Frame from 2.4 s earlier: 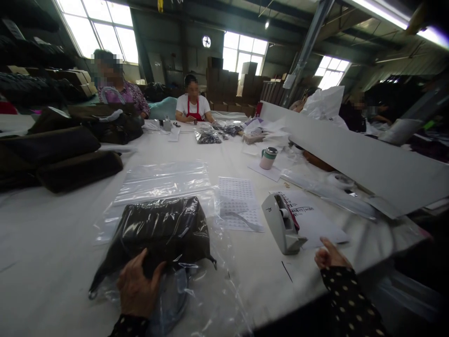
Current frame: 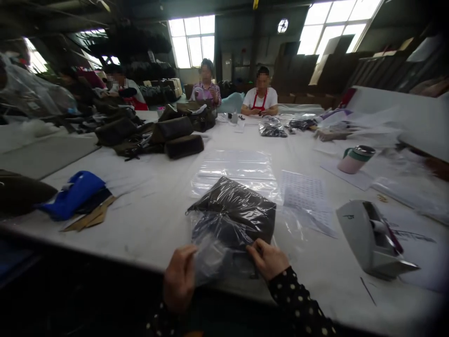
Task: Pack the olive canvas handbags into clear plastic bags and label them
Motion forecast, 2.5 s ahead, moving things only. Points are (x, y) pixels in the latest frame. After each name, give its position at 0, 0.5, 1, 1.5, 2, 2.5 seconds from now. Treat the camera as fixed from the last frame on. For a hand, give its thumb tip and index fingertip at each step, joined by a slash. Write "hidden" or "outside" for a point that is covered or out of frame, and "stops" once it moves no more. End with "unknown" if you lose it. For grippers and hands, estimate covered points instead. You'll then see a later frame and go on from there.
olive canvas handbag: (235, 217) (230, 209) (228, 212) (229, 212) (237, 215) (235, 220)
clear plastic bag: (228, 234) (229, 220) (230, 221) (232, 221) (235, 225) (229, 230)
left hand: (196, 252)/(200, 242) (222, 239)/(224, 223) (222, 236)/(224, 220) (224, 236)/(225, 220) (223, 238)/(220, 219) (224, 239)/(221, 221)
right hand: (249, 244)/(254, 253) (229, 241)/(232, 219) (407, 243)/(413, 242) (403, 273)/(414, 290) (267, 225)/(279, 233) (227, 201)/(239, 193)

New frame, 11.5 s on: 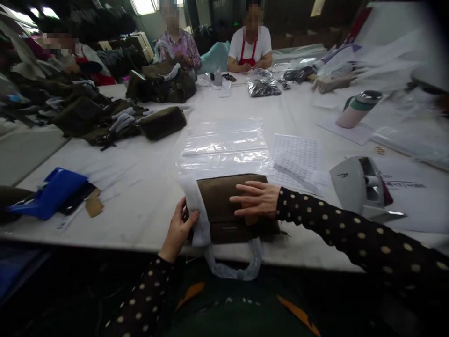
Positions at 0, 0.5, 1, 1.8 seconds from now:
left hand: (196, 211)/(188, 197) (195, 214)/(188, 198) (193, 215)/(186, 198) (215, 186)/(216, 172)
right hand: (253, 209)/(239, 213) (258, 204)/(251, 202) (261, 214)/(257, 208) (231, 187)/(232, 169)

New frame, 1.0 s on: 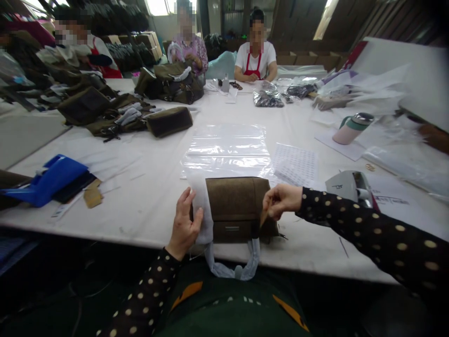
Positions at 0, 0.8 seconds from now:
left hand: (201, 210)/(195, 193) (221, 185)/(223, 173)
right hand: (265, 214)/(261, 209) (236, 188)/(238, 171)

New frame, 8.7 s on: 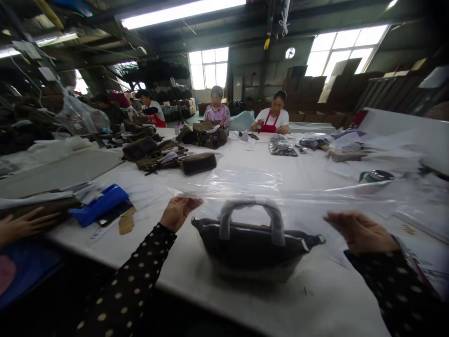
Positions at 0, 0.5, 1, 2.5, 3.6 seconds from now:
olive canvas handbag: (254, 248) (247, 213) (243, 221) stops
clear plastic bag: (256, 229) (251, 232) (269, 225) stops
left hand: (194, 193)/(198, 196) (203, 226)/(201, 237) (283, 228)/(290, 227) (331, 241)/(334, 237) (328, 236)/(334, 235)
right hand: (338, 211)/(336, 214) (319, 241)/(313, 249) (354, 269)/(350, 266) (334, 244)/(329, 245) (332, 245)/(327, 245)

